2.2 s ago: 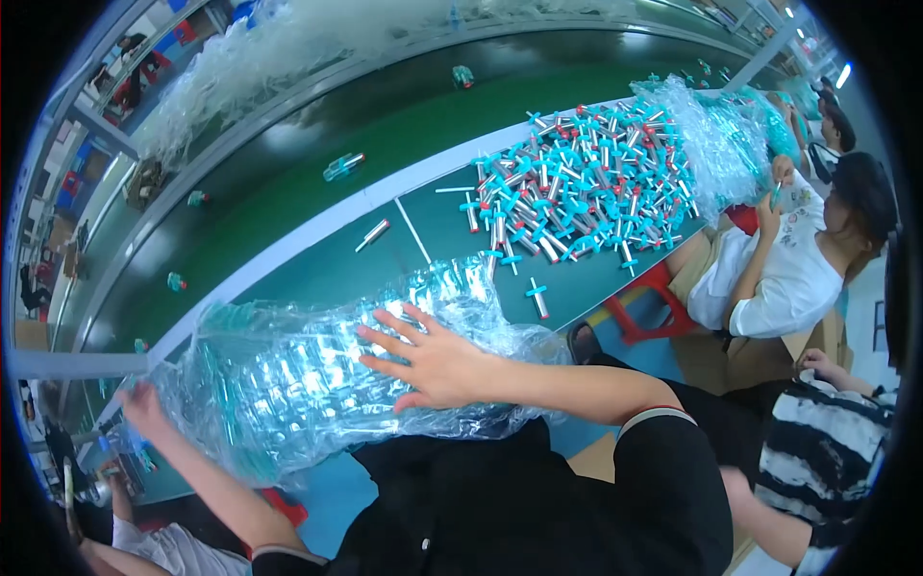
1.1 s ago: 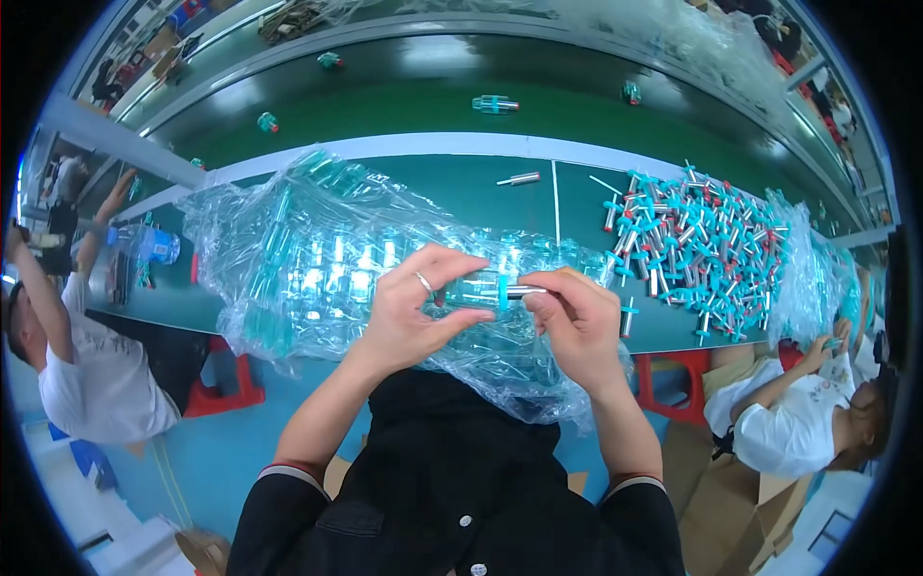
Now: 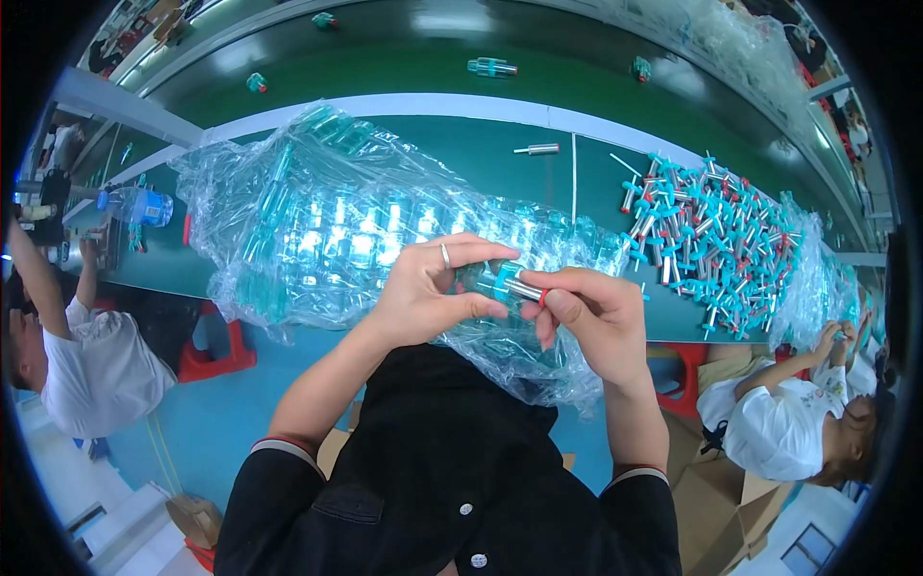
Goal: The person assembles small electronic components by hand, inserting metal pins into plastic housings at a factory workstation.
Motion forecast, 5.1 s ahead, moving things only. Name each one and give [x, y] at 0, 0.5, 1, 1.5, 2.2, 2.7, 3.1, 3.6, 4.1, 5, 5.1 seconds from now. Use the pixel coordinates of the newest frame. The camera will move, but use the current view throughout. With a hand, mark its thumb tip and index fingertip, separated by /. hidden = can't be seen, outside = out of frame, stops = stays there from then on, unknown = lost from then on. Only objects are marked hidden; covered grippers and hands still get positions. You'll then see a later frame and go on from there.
clear teal plastic housing: [483, 278] [471, 290] [474, 304] [479, 307] [490, 310] [497, 290] [500, 286] [573, 93] stops
metal pin with teal cross and red cap: [524, 289] [512, 307] [513, 314] [521, 315] [528, 318] [522, 290] [525, 290] [593, 107] stops
left hand: [501, 314]/[516, 253] [504, 334]/[520, 272] [497, 350]/[521, 289] [505, 345]/[528, 286] [507, 343]/[524, 285] [499, 309]/[529, 267] [507, 302]/[526, 271] [386, 252]/[363, 220] [302, 200]/[277, 175] [274, 189]/[269, 191] [270, 187]/[269, 192]
right hand: [544, 300]/[528, 272] [549, 321]/[538, 309] [549, 322]/[537, 316] [550, 322]/[540, 315] [550, 322]/[540, 316] [533, 315]/[539, 290] [523, 299]/[528, 282] [570, 172]/[578, 143] [475, 313]/[454, 261] stops

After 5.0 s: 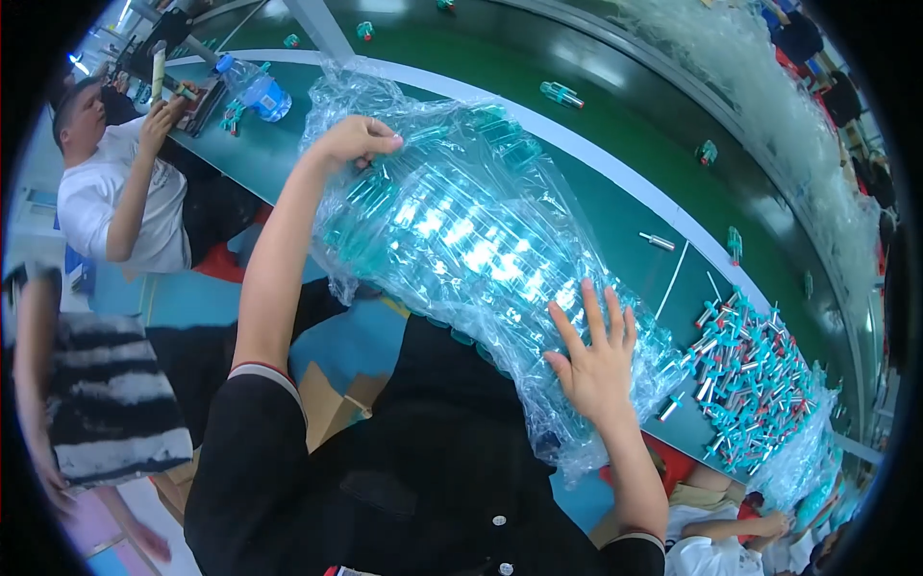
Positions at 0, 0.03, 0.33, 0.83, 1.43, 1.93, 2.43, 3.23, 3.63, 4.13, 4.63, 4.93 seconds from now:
clear teal plastic housing: [378, 147] [378, 147] [296, 112] hidden hidden [387, 135] [488, 208] [539, 277] [575, 325] [603, 341] [589, 344] [574, 351]
metal pin with teal cross and red cap: hidden hidden hidden hidden hidden hidden hidden [719, 349] [610, 347] [616, 356] [605, 366] [598, 377]
left hand: [404, 150]/[394, 148] [400, 146]/[393, 149] [294, 93]/[313, 90] [423, 141]/[436, 113] [391, 74]/[395, 59] [388, 108]/[385, 117] [473, 196]/[472, 186] [539, 306]/[556, 261] [583, 359]/[612, 313] [572, 361]/[603, 323] [582, 374]/[617, 335] [587, 388]/[626, 349]

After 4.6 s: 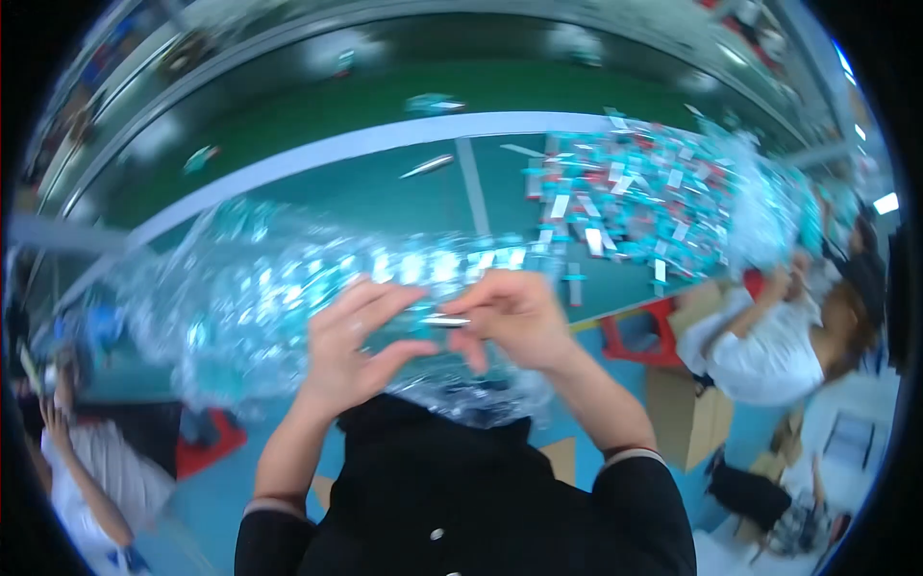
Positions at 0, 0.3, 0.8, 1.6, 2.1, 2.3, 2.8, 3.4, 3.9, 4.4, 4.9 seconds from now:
clear teal plastic housing: [401, 324] [387, 342] [387, 349] [382, 343] [380, 343] [372, 344] [510, 96] stops
metal pin with teal cross and red cap: [446, 321] [432, 339] [426, 346] [414, 342] [407, 341] [401, 336] [496, 109] stops
clear teal plastic housing: hidden hidden hidden hidden hidden hidden [265, 288] [309, 283] [386, 311] [384, 329] [390, 336]
metal pin with teal cross and red cap: hidden hidden hidden hidden hidden hidden hidden [583, 156] [437, 298] [426, 317] [442, 333]
left hand: [422, 352]/[413, 295] [429, 363]/[422, 305] [427, 380]/[425, 316] [428, 372]/[423, 313] [426, 368]/[419, 311] [414, 355]/[389, 295] [273, 273]/[269, 257] [327, 310]/[299, 255] [411, 336]/[394, 280] [415, 348]/[396, 292] [412, 365]/[405, 305]
right hand: [457, 323]/[442, 312] [460, 341]/[449, 331] [457, 340]/[447, 335] [448, 347]/[440, 318] [421, 354]/[426, 330] [422, 336]/[427, 312] [442, 172]/[439, 141] [578, 167]/[578, 156] [443, 316]/[444, 295] [433, 329]/[433, 309] [461, 332]/[447, 321]

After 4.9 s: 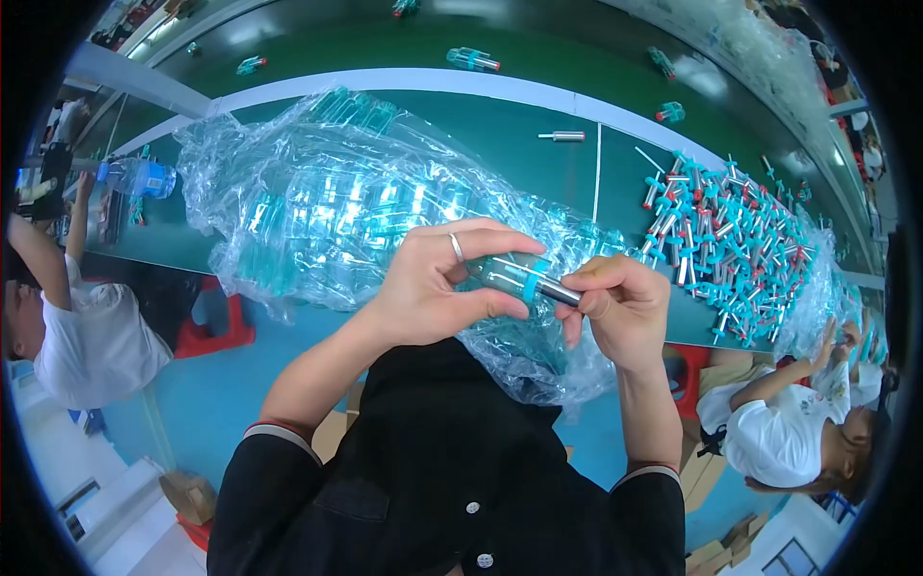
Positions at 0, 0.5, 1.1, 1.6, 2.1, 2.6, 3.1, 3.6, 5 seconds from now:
clear teal plastic housing: [503, 275] [500, 290] [506, 305] [501, 304] [499, 305] [494, 303] [515, 322] [487, 418] [577, 427]
metal pin with teal cross and red cap: [557, 292] [549, 307] [549, 319] [546, 315] [543, 314] [539, 316] [560, 325] [518, 416] [577, 406]
left hand: [510, 312]/[533, 251] [513, 328]/[537, 268] [520, 347]/[543, 284] [519, 341]/[538, 280] [517, 337]/[536, 281] [515, 339]/[536, 287] [537, 356]/[551, 300] [494, 446]/[510, 393] [587, 432]/[564, 395]
right hand: [576, 299]/[567, 284] [573, 312]/[562, 300] [570, 322]/[563, 315] [567, 317]/[558, 310] [562, 315]/[555, 311] [563, 320]/[555, 311] [585, 334]/[576, 327] [600, 384]/[609, 377] [712, 455]/[735, 441]

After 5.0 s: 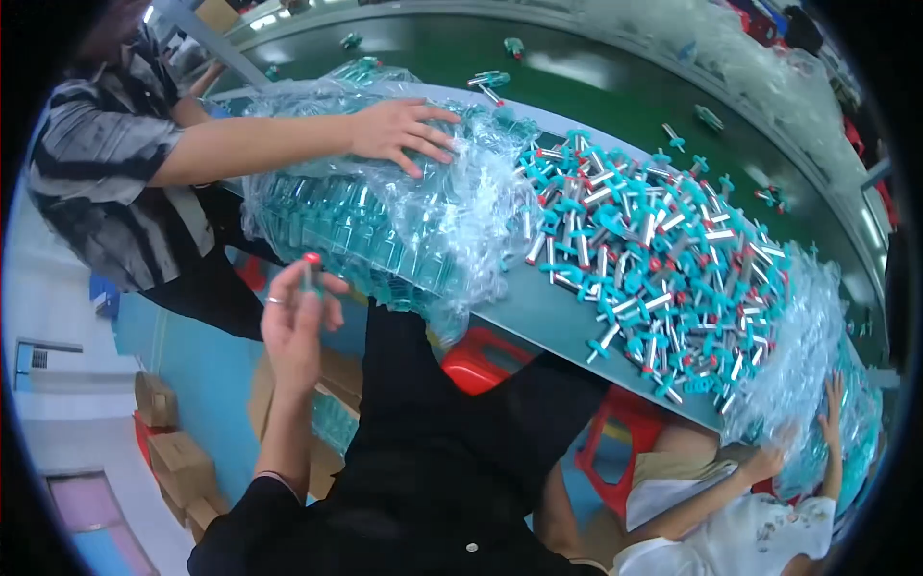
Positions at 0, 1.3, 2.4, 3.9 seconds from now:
clear teal plastic housing: [309, 292] [422, 319] [428, 235] [432, 270]
metal pin with teal cross and red cap: [312, 268] [414, 296] hidden [429, 228]
clear plastic bag of housings: [387, 202] [387, 202] [458, 183] [463, 212]
left hand: [306, 292]/[313, 261] [432, 323]/[409, 276] [393, 250]/[370, 224] [409, 261]/[392, 203]
right hand: [576, 534]/[606, 522] [649, 454]/[658, 428] [378, 31]/[386, 21] [503, 334]/[517, 263]

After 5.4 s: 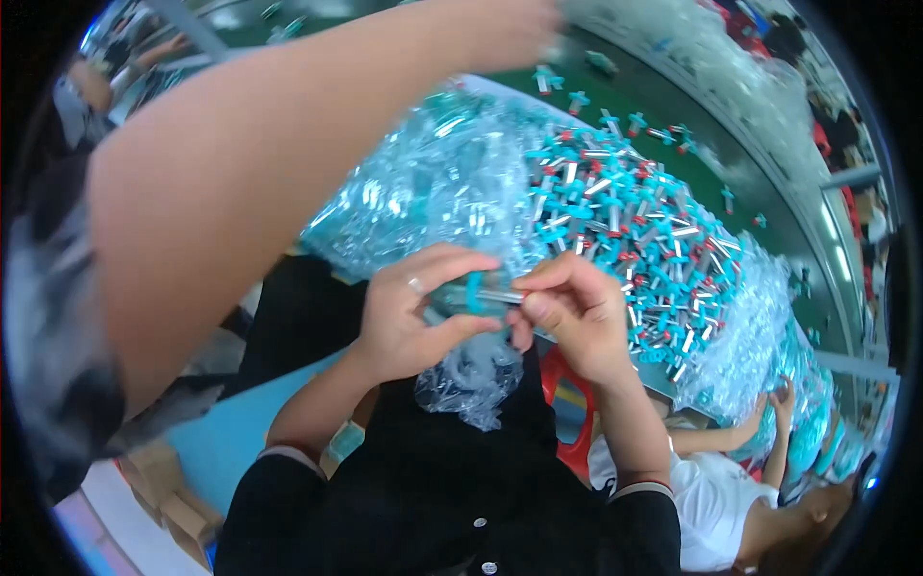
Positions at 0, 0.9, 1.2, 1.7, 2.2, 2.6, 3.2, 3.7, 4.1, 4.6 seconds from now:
clear teal plastic housing: [453, 295] [676, 145] [676, 145] [676, 145] [676, 145] [676, 145] hidden hidden hidden hidden
metal pin with teal cross and red cap: [500, 297] [616, 148] [647, 104] [647, 104] [647, 104] [647, 104] hidden hidden hidden hidden
clear teal plastic housing: hidden hidden hidden [228, 161] [350, 173] [380, 194] [299, 186] [292, 208] [317, 222] [332, 228]
metal pin with teal cross and red cap: hidden hidden hidden hidden hidden [569, 125] [555, 136] [454, 112] [386, 173] [386, 188]
left hand: [491, 324]/[495, 266] [361, 186]/[338, 164] [365, 179]/[348, 158] [220, 159]/[228, 149] [317, 169]/[334, 147] [373, 203]/[374, 171] [319, 194]/[316, 153] [319, 215]/[309, 178] [342, 232]/[318, 190] [359, 244]/[334, 195]
right hand: [524, 308]/[522, 288] [703, 145]/[706, 137] [395, 217]/[387, 172] [414, 216]/[401, 177] [593, 120]/[580, 110] [569, 144]/[563, 130] [554, 150]/[560, 138] [461, 125]/[447, 111] [377, 180]/[371, 166] [380, 198]/[370, 183]

